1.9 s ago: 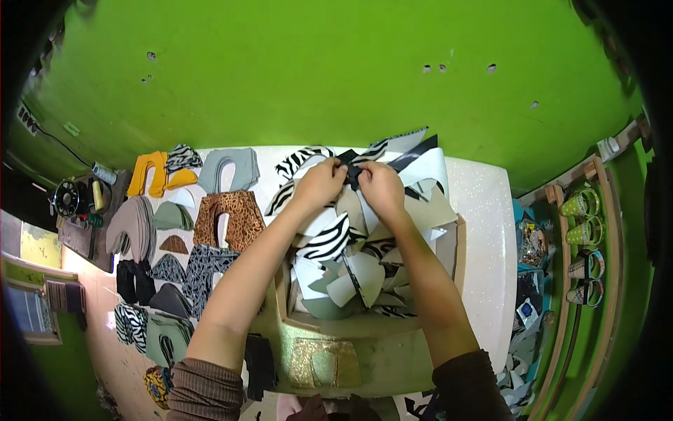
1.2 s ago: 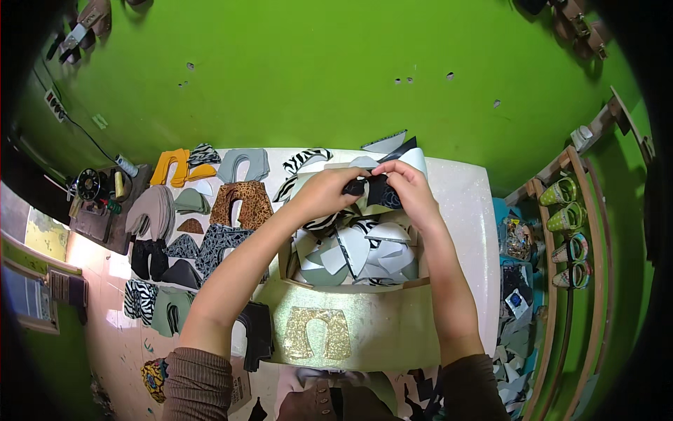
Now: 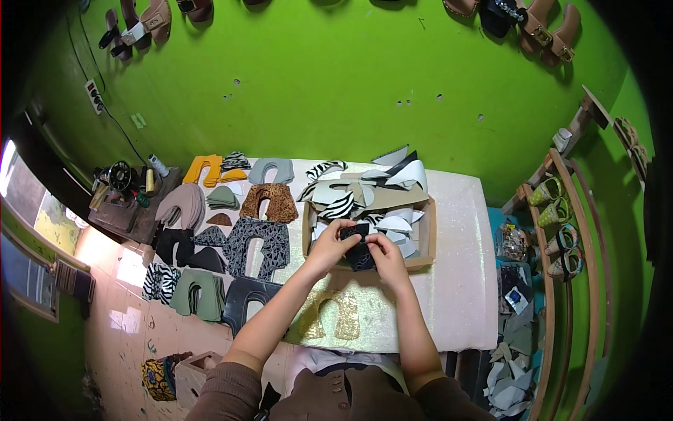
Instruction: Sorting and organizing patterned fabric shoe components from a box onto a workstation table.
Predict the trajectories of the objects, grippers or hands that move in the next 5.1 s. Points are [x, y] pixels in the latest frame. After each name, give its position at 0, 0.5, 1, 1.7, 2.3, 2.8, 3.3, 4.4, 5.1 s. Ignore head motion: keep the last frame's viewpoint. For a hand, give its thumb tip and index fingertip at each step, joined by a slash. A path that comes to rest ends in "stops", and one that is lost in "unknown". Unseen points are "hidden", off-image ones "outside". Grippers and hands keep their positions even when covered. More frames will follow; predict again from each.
black lace U-shaped piece: [357, 246] [342, 243] [261, 244] [174, 239] [173, 236] [170, 235] [176, 241] stops
zebra-print half-moon pieces: [339, 206] [339, 206] [339, 206] [339, 206] [339, 206] [339, 206] [339, 206] [344, 243] [321, 222]
left hand: [359, 233]/[355, 225] [340, 242]/[343, 232] [253, 238]/[255, 235] [169, 231]/[170, 227] [175, 244]/[175, 233] [185, 251]/[188, 241] [287, 250]/[290, 244] [334, 241]/[335, 238] [307, 227]/[314, 223]
right hand: [373, 245]/[367, 240] [356, 253]/[357, 245] [288, 243]/[288, 240] [195, 240]/[197, 233] [188, 251]/[187, 235] [193, 255]/[195, 247] [300, 246]/[301, 242] [354, 243]/[349, 236] [348, 210]/[357, 199]

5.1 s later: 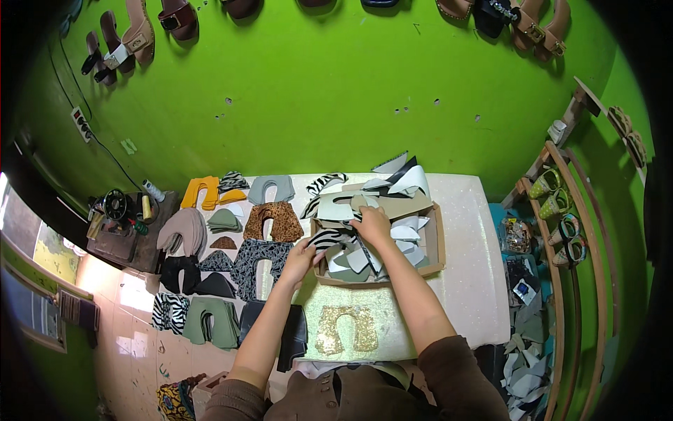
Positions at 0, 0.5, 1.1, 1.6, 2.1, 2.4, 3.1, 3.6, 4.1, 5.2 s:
zebra-print half-moon pieces: [329, 239] [341, 237] [343, 240] [338, 240] [334, 239] [335, 240] [345, 241] [356, 251] [350, 281] [246, 295]
left hand: [316, 245]/[321, 240] [323, 248]/[329, 239] [334, 250]/[337, 243] [328, 250]/[331, 243] [327, 250]/[330, 244] [327, 250]/[330, 243] [337, 252]/[341, 245] [343, 259]/[350, 255] [345, 276]/[353, 273] [248, 303]/[250, 289]
right hand: [354, 222]/[362, 211] [365, 243]/[364, 243] [345, 254]/[348, 259] [392, 234]/[391, 227] [396, 233]/[393, 227] [402, 242]/[394, 233] [390, 247]/[391, 241] [353, 275]/[354, 264] [355, 290]/[348, 263] [258, 314]/[260, 283]

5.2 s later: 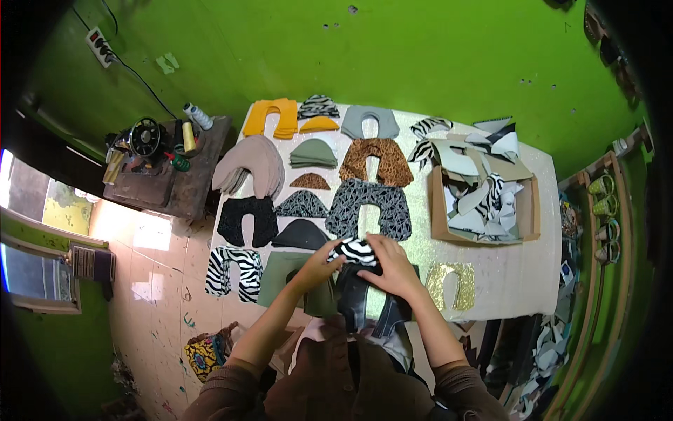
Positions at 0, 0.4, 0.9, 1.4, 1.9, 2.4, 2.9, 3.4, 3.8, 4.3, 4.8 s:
zebra-print half-moon pieces: [354, 252] [355, 256] [327, 249] [310, 218] [312, 114] [316, 109] stops
left hand: [344, 258]/[343, 241] [346, 262]/[348, 244] [329, 263]/[329, 231] [311, 232]/[310, 204] [308, 132]/[305, 112] [315, 125]/[313, 111] [305, 137]/[306, 121] [354, 205]/[358, 184] [426, 271]/[432, 252] [458, 239]/[459, 215] [444, 185]/[442, 166]
right hand: [365, 273]/[371, 236] [358, 274]/[366, 236] [332, 266]/[336, 232] [322, 233]/[324, 207] [328, 130]/[327, 110] [329, 121]/[328, 104] [332, 135]/[327, 118] [361, 203]/[362, 191] [433, 272]/[431, 266] [469, 249]/[466, 239] [472, 175]/[469, 156]

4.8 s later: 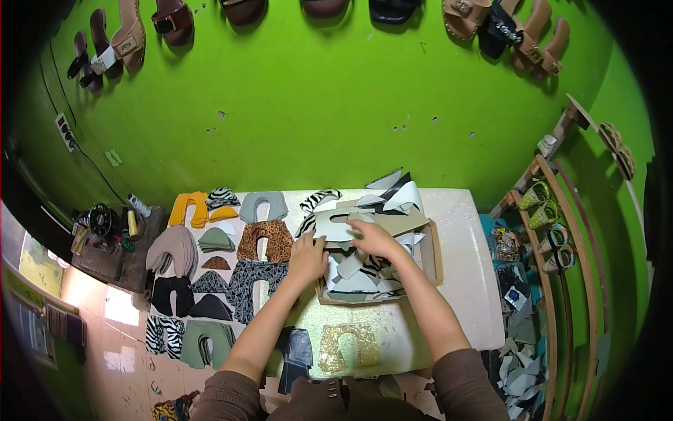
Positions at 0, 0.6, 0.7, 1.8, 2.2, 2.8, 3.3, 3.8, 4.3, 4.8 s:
black leather U-shaped piece with pale backing: [339, 223] [352, 244] [355, 243] [352, 257] [336, 272] [303, 345] [274, 343] [279, 339] [268, 343] [268, 343]
left hand: [326, 254]/[322, 237] [331, 254]/[327, 238] [334, 254]/[329, 238] [328, 265]/[332, 257] [310, 285]/[315, 278] [278, 350]/[275, 343] [251, 340]/[247, 330] [269, 345]/[268, 333] [336, 296]/[340, 284] [378, 273]/[380, 265]
right hand: [352, 239]/[349, 221] [373, 252]/[366, 242] [377, 252]/[370, 242] [376, 266]/[375, 252] [370, 279]/[363, 274] [336, 347]/[339, 326] [305, 352]/[307, 334] [294, 355]/[295, 340] [396, 269]/[394, 262] [395, 261]/[400, 247]

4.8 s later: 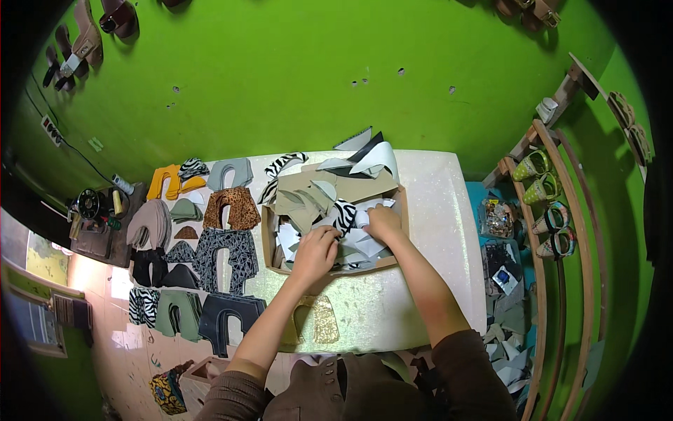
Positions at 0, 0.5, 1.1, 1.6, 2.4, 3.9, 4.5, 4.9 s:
gray U-shaped piece: [368, 217] [357, 205] [349, 220] [338, 225] [309, 181] [222, 168] stops
zebra-print curved strap piece: [268, 192] [268, 192] [268, 192] [268, 192] [268, 192] [284, 203] [271, 188] [282, 216]
left hand: [334, 243]/[337, 235] [329, 223]/[331, 210] [334, 226]/[335, 220] [327, 221]/[325, 216] [274, 191]/[280, 192] [236, 186]/[236, 177] [256, 187]/[257, 181] [270, 213]/[271, 208]
right hand: [363, 230]/[370, 214] [372, 207]/[362, 190] [370, 206]/[357, 189] [348, 231]/[339, 218] [338, 175]/[335, 178] [276, 194]/[291, 185] [270, 180]/[271, 176] [282, 207]/[280, 197]

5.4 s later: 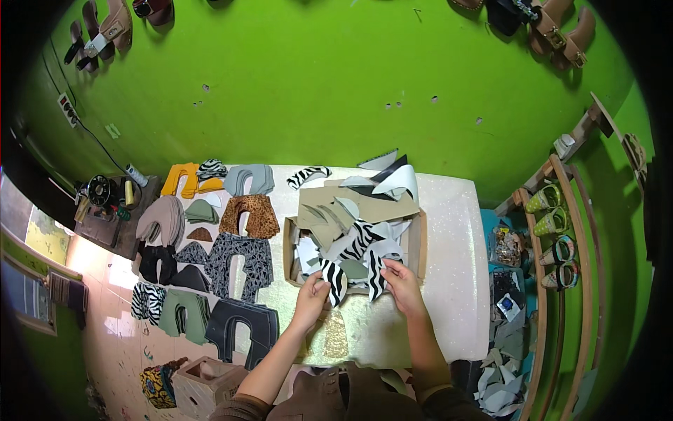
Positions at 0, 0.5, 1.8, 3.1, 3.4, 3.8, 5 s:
zebra-print curved strap piece: [353, 277] [370, 294] [369, 303] [377, 307] [368, 290] [309, 255] [357, 252]
zebra-print strap piece with gray backing: [360, 240] [360, 240] [360, 240] [360, 240] [360, 240] [360, 240] [397, 230]
left hand: [328, 282]/[328, 272] [359, 295]/[359, 280] [366, 309]/[364, 290] [384, 318]/[380, 305] [367, 297]/[371, 292] [308, 260]/[317, 253] [354, 265]/[362, 255]
right hand: [380, 270]/[378, 260] [378, 285]/[377, 276] [374, 298]/[377, 290] [382, 282]/[380, 285] [368, 267]/[366, 267] [354, 207]/[357, 202] [403, 222]/[408, 201]

